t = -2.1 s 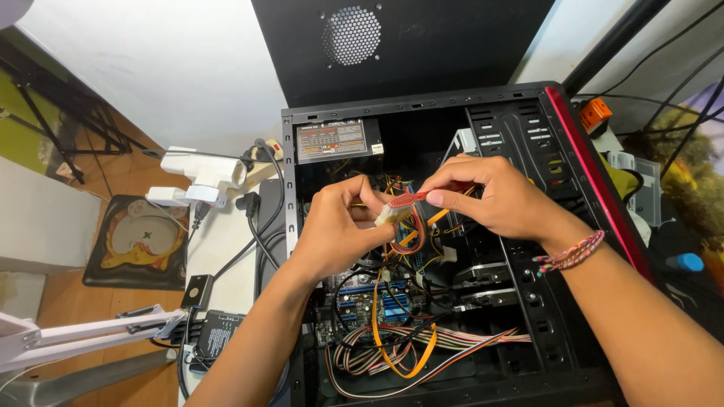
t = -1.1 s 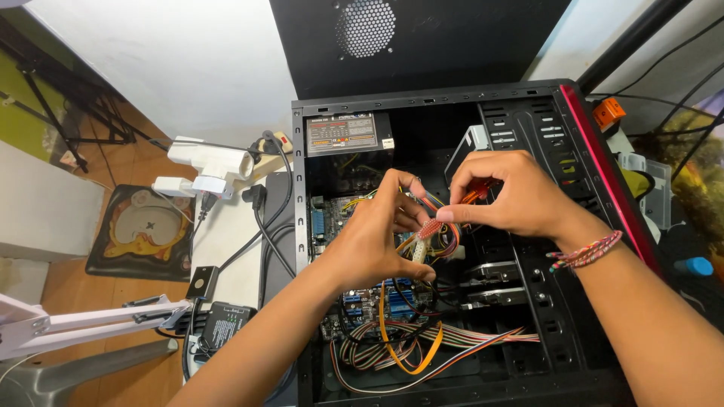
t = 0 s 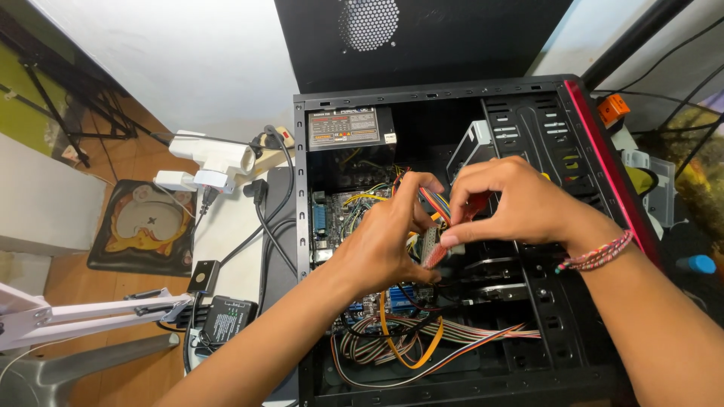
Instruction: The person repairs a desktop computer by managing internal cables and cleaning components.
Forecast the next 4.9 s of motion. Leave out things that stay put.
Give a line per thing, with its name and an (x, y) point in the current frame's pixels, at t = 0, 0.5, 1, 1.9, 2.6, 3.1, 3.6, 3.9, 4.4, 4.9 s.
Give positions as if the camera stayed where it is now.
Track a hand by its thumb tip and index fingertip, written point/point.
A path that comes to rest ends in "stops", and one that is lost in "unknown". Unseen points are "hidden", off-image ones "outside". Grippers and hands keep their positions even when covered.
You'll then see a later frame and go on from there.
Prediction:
red toothbrush: (442, 248) (447, 215) (443, 251) (447, 218) (442, 214) (445, 243) (450, 222) (449, 205) (465, 172) (466, 181)
multicolored power cable bundle with white connector: (430, 232) (433, 233) (431, 233) (432, 236) (433, 234) (434, 232) (434, 233) (436, 230) (424, 215) (412, 226)
left hand: (438, 282)/(436, 189) (437, 279)/(434, 189) (436, 281)/(436, 188) (437, 278)/(434, 188) (439, 279)/(433, 188) (442, 280)/(437, 188) (442, 278)/(431, 189) (445, 276)/(430, 187) (440, 231)/(420, 211) (420, 197)/(393, 228)
right hand: (451, 241)/(463, 225) (457, 211)/(472, 197) (451, 247)/(461, 230) (455, 215)/(469, 202) (449, 213)/(469, 198) (451, 242)/(464, 221) (456, 222)/(466, 208) (459, 202)/(471, 195) (474, 176)/(477, 172) (476, 183)/(472, 180)

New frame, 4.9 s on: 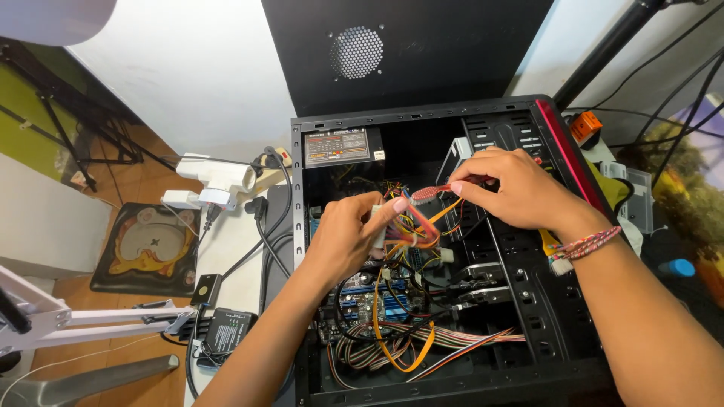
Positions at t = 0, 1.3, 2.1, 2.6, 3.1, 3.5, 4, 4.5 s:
red toothbrush: (447, 188) (418, 230) (424, 206) (420, 225) (424, 210) (421, 227) (427, 220) (430, 226)
left hand: (404, 202)/(381, 233) (381, 222)/(390, 229) (379, 218)/(390, 232) stops
right hand: (455, 189)/(453, 186) (433, 227)/(424, 220) (436, 204)/(431, 197) (435, 223)/(429, 215) (437, 210)/(432, 203) (436, 227)/(427, 220) (442, 217)/(434, 212) (445, 224)/(437, 217)

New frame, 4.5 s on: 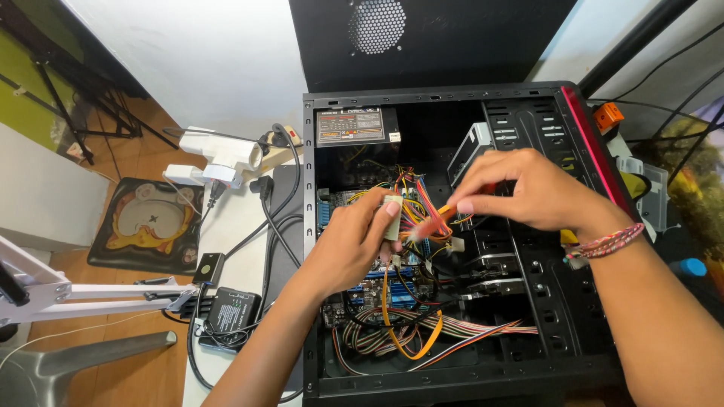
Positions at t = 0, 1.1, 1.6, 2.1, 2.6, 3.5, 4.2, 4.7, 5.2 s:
red toothbrush: (448, 214) (461, 184) (448, 213) (449, 201) (447, 214) (447, 203) (449, 214) (470, 174) (472, 170)
multicolored power cable bundle with white connector: (405, 222) (412, 215) (419, 224) (418, 218) (419, 220) (419, 218) (419, 221) (414, 234) (419, 248)
left hand: (396, 201)/(404, 212) (410, 225)/(396, 209) (419, 231)/(413, 205) (416, 223)/(410, 199) (418, 227)/(412, 204) (418, 226)/(410, 201) (419, 228)/(410, 204) (405, 235)/(391, 223) (410, 250)/(418, 231)
right hand: (464, 212)/(456, 205) (478, 185)/(474, 178) (463, 214)/(466, 203) (458, 202)/(472, 194) (462, 216)/(474, 205) (459, 205)/(473, 196) (461, 215)/(468, 207) (484, 179)/(485, 171) (488, 177)/(489, 168)

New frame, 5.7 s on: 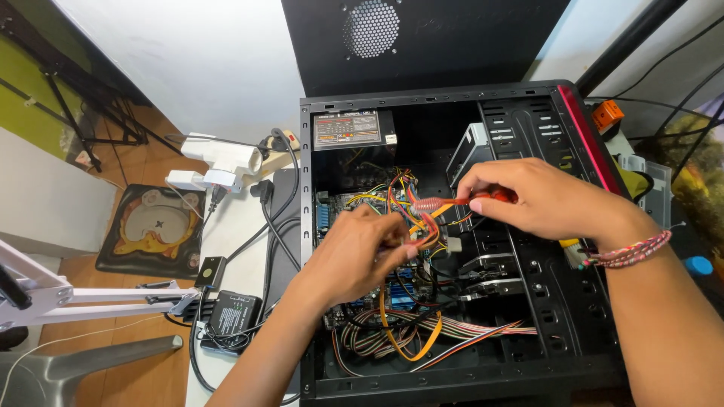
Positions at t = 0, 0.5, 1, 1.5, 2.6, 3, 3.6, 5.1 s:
red toothbrush: (459, 201) (447, 214) (450, 206) (442, 213) (445, 210) (446, 223) stops
multicolored power cable bundle with white connector: (416, 241) (407, 230) (406, 229) (407, 234) (409, 241) stops
left hand: (416, 252)/(397, 241) (409, 234)/(408, 232) (409, 239)/(403, 239) (413, 250)/(403, 244) (413, 260)/(398, 254) stops
right hand: (468, 207)/(460, 197) (461, 219)/(450, 211) (464, 206)/(461, 204) (457, 214)/(456, 212) (456, 213)/(460, 211) (454, 227)/(458, 221) (459, 220)/(457, 215) (456, 230)/(460, 221)

